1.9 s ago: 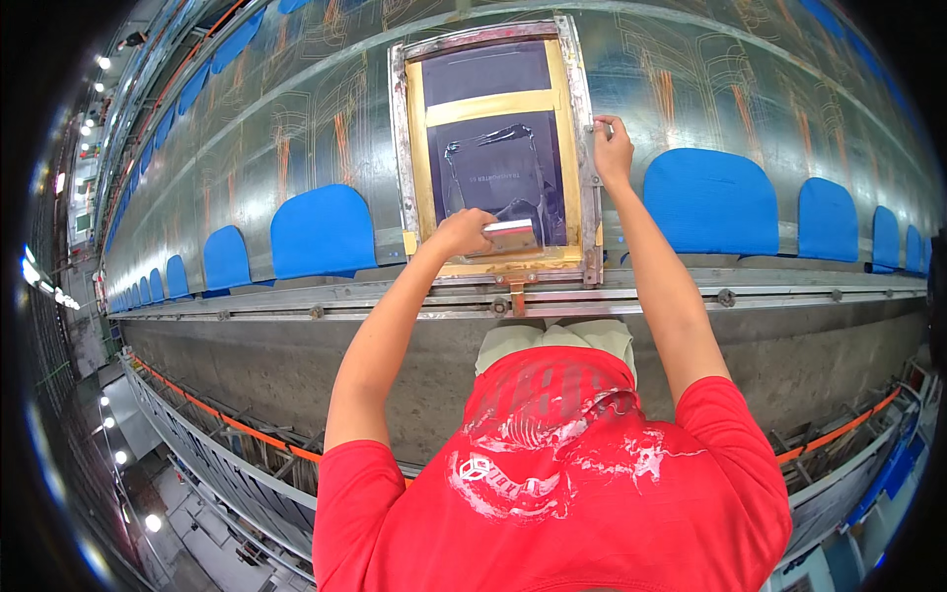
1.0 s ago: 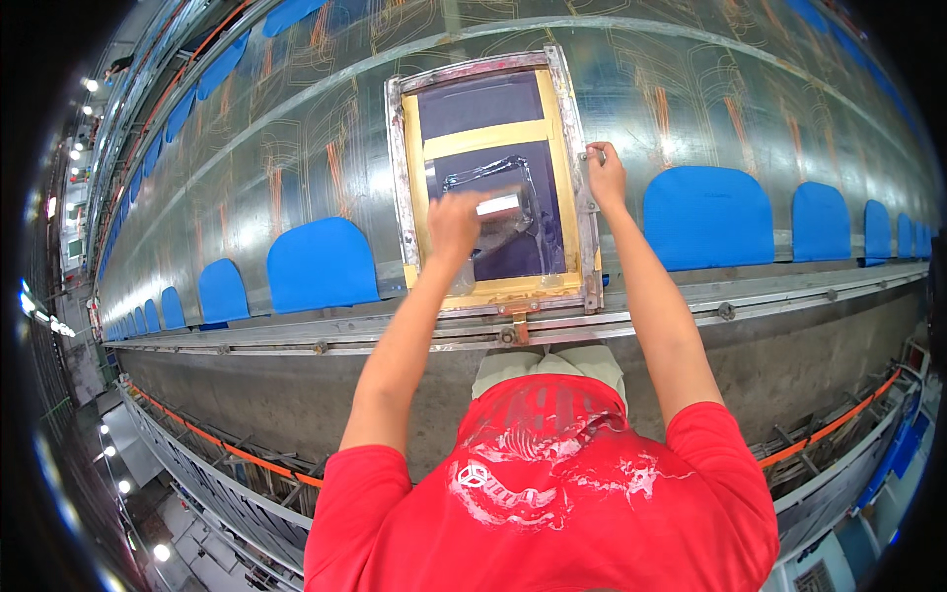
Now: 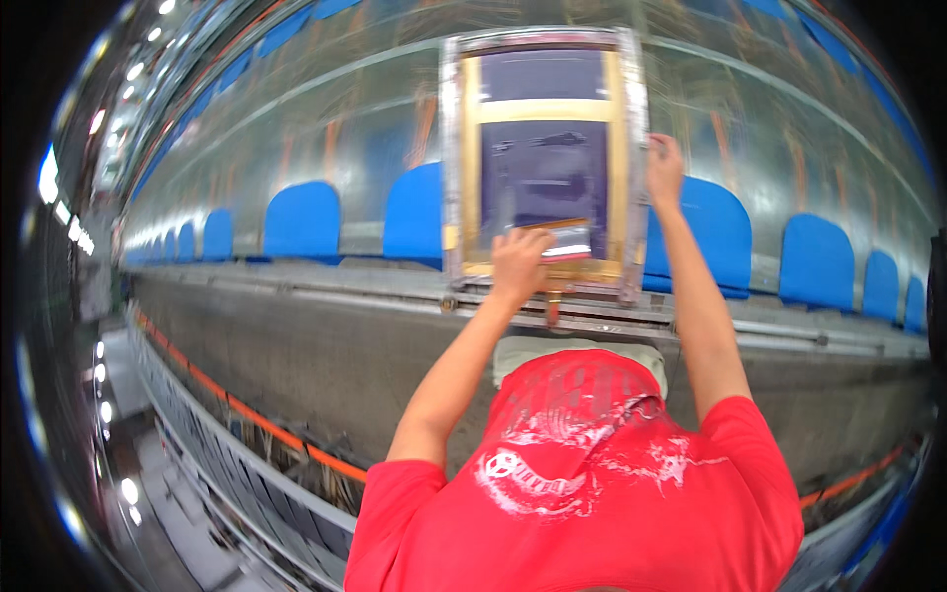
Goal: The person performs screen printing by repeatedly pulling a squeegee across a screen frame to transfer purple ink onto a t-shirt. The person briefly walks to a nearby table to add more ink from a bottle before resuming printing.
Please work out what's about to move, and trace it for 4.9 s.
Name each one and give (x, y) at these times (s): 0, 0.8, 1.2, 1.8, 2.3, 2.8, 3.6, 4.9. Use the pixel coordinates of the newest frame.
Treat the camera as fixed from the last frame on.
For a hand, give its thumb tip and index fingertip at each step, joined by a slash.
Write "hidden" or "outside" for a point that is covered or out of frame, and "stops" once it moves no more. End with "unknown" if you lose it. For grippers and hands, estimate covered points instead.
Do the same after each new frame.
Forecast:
screen printing frame with yellow tape: (543, 160) (501, 167) (501, 165) (499, 171) (490, 166) (492, 159) (494, 165) (284, 189)
metal-handled squeegee: (552, 240) (484, 172) (492, 227) (495, 228) (495, 238) (486, 240) (488, 159) (276, 227)
left hand: (535, 260)/(549, 239) (463, 177)/(467, 171) (477, 238)/(493, 224) (480, 236)/(494, 227) (484, 251)/(493, 228) (472, 240)/(484, 231) (472, 167)/(486, 161) (273, 241)/(271, 232)
right hand: (651, 141)/(649, 138) (590, 146)/(592, 144) (597, 143)/(600, 141) (600, 143)/(602, 142) (594, 133)/(597, 131) (597, 138)/(599, 138) (596, 144)/(598, 145) (333, 159)/(337, 156)

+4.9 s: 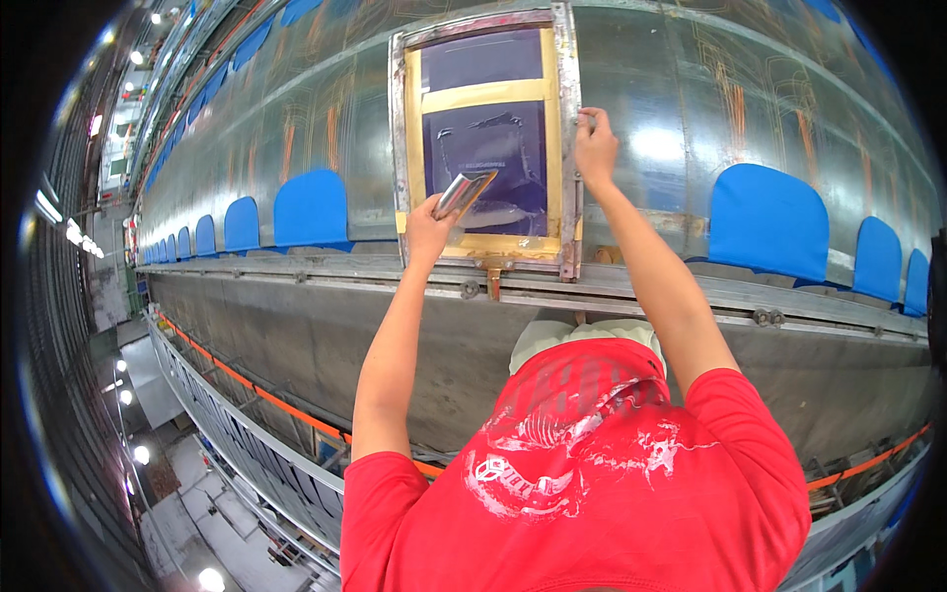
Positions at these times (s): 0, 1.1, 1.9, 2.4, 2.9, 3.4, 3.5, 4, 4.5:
screen printing frame with yellow tape: (485, 141) (490, 149) (462, 150) (339, 160) (342, 167) (343, 167) (343, 165) (351, 171) (280, 182)
metal-handled squeegee: (463, 194) (485, 178) (454, 206) (335, 221) (333, 207) (334, 216) (335, 196) (340, 221) (276, 230)
left hand: (458, 213)/(452, 200) (465, 180)/(481, 168) (443, 216)/(449, 200) (325, 233)/(328, 218) (317, 203)/(323, 197) (326, 218)/(333, 207) (323, 198)/(331, 187) (335, 230)/(338, 217) (272, 239)/(274, 227)
right hand: (584, 116)/(584, 112) (591, 123)/(594, 124) (552, 104)/(555, 101) (391, 136)/(396, 132) (390, 139)/(395, 136) (398, 138)/(405, 135) (397, 136)/(404, 134) (405, 131)/(412, 128) (307, 151)/(312, 147)

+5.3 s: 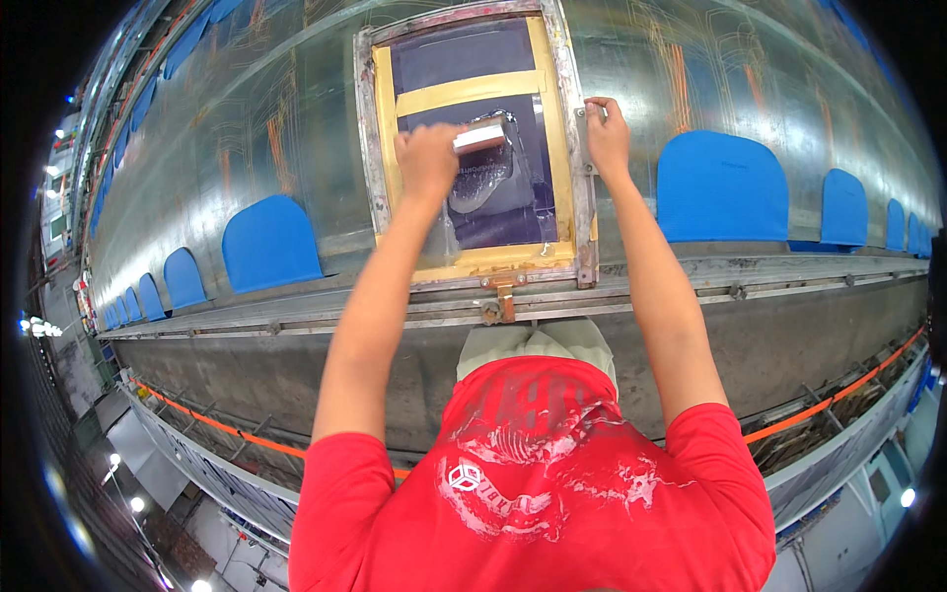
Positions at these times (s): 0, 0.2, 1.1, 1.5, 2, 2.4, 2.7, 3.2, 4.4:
screen printing frame with yellow tape: (473, 144) (478, 141) (452, 141) (300, 186) (307, 178) (308, 177) (305, 177) (312, 176) (208, 227)
metal-handled squeegee: (471, 141) (479, 203) (461, 234) (315, 259) (304, 238) (302, 231) (286, 179) (306, 255) (198, 223)
left hand: (449, 150)/(462, 137) (463, 210)/(480, 194) (446, 249)/(456, 227) (308, 274)/(309, 255) (291, 241)/(300, 223) (296, 239)/(301, 230) (280, 187)/(286, 180) (302, 265)/(303, 253) (193, 237)/(195, 229)
right hand: (591, 105)/(591, 103) (594, 105)/(594, 104) (570, 83)/(572, 79) (375, 127)/(382, 123) (380, 126)/(387, 121) (384, 128)/(392, 125) (380, 126)/(388, 123) (381, 109)/(390, 105) (233, 194)/(239, 189)

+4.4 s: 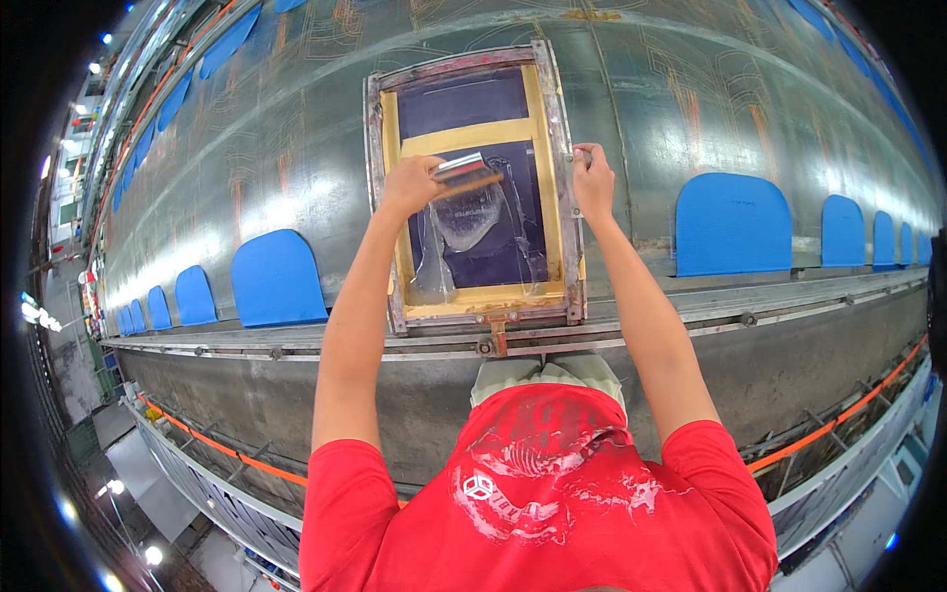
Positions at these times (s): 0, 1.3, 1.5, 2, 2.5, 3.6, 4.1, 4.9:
screen printing frame with yellow tape: (473, 185) (421, 188) (335, 214) (297, 223) (301, 221) (302, 221) (213, 251) (216, 254)
metal-handled squeegee: (460, 173) (435, 275) (351, 286) (304, 291) (287, 218) (292, 293) (219, 299) (211, 265)
left hand: (444, 193)/(445, 182) (422, 290)/(427, 270) (342, 296)/(344, 279) (297, 298)/(302, 285) (279, 232)/(283, 220) (290, 301)/(290, 291) (219, 310)/(216, 298) (208, 275)/(208, 264)
right hand: (579, 152)/(579, 150) (522, 132)/(525, 129) (414, 157)/(418, 151) (357, 179)/(361, 174) (359, 179)/(366, 175) (354, 166)/(361, 162) (240, 222)/(245, 218) (240, 227)/(245, 224)

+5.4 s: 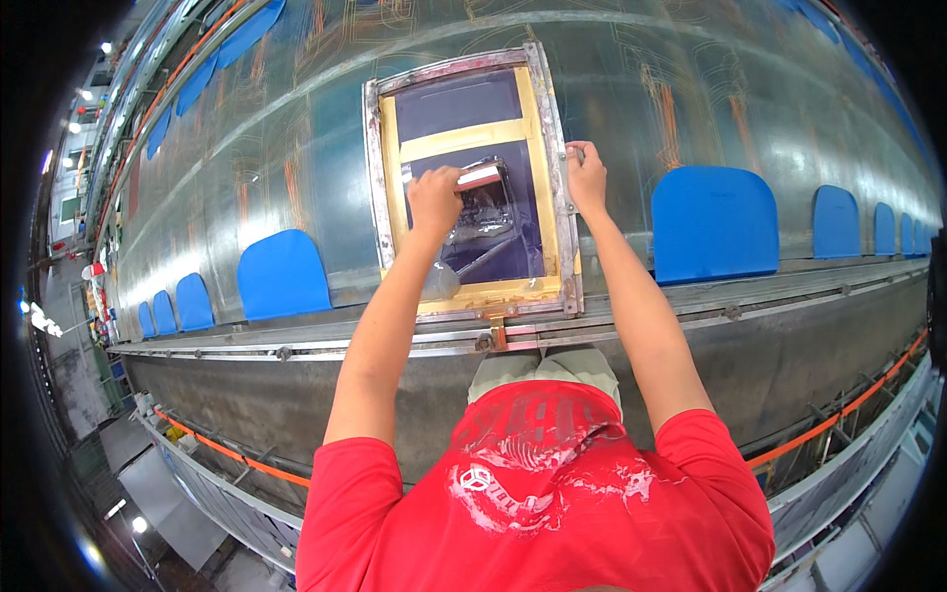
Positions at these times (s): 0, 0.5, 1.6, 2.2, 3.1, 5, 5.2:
screen printing frame with yellow tape: (471, 181) (471, 184) (296, 226) (296, 224) (248, 240) (220, 258) (223, 253)
metal-handled squeegee: (469, 179) (465, 265) (287, 236) (285, 225) (244, 304) (212, 293) (212, 310)
left hand: (450, 193)/(464, 177) (458, 278)/(464, 258) (275, 247)/(280, 233) (276, 237)/(282, 226) (244, 316)/(242, 304) (208, 297)/(209, 290) (213, 318)/(211, 311)
right hand: (572, 147)/(572, 145) (573, 129)/(574, 126) (351, 186)/(357, 182) (354, 186)/(361, 183) (271, 200)/(277, 193) (237, 231)/(242, 225) (231, 221)/(236, 216)

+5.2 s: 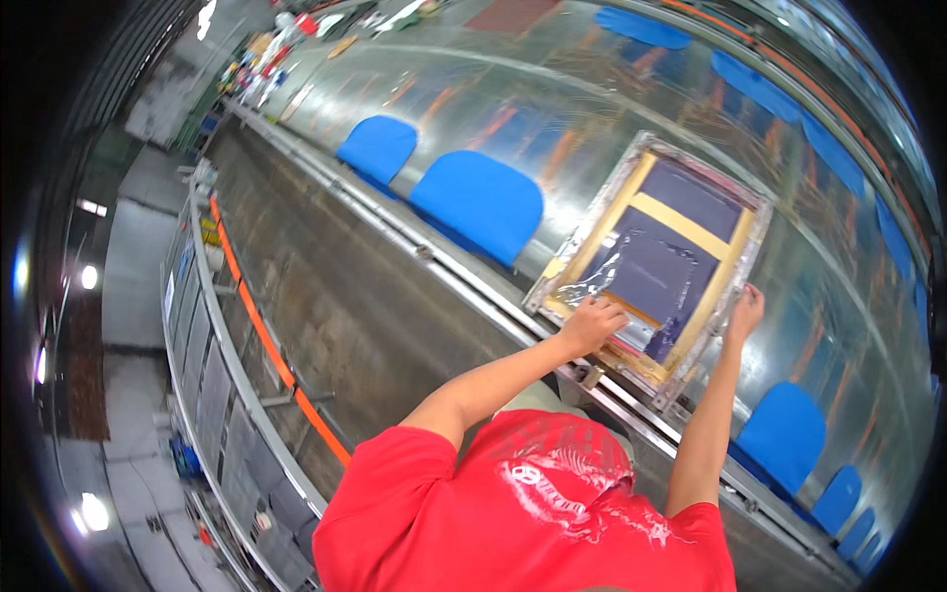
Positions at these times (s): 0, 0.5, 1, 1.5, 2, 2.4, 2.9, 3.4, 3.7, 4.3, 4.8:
screen printing frame with yellow tape: (654, 263) (633, 221) (629, 227) (629, 229) (623, 231) (610, 206) (487, 141) (481, 145) (478, 144) (481, 144) (483, 138)
metal-handled squeegee: (626, 323) (607, 261) (600, 269) (605, 269) (611, 261) (575, 262) (445, 186) (441, 179) (474, 132) (476, 139) (467, 140)
left hand: (607, 326)/(621, 321) (593, 274)/(602, 259) (595, 261)/(608, 255) (597, 262)/(611, 261) (594, 259)/(612, 256) (557, 265)/(575, 254) (431, 190)/(444, 178) (432, 172)/(448, 172) (458, 135)/(470, 130) (456, 140)/(470, 137) (452, 140)/(465, 134)
right hand: (743, 287)/(743, 284) (725, 257)/(726, 256) (723, 262)/(726, 260) (721, 263)/(720, 266) (717, 266)/(716, 266) (714, 228)/(714, 229) (567, 152)/(572, 154) (555, 155)/(561, 158) stops

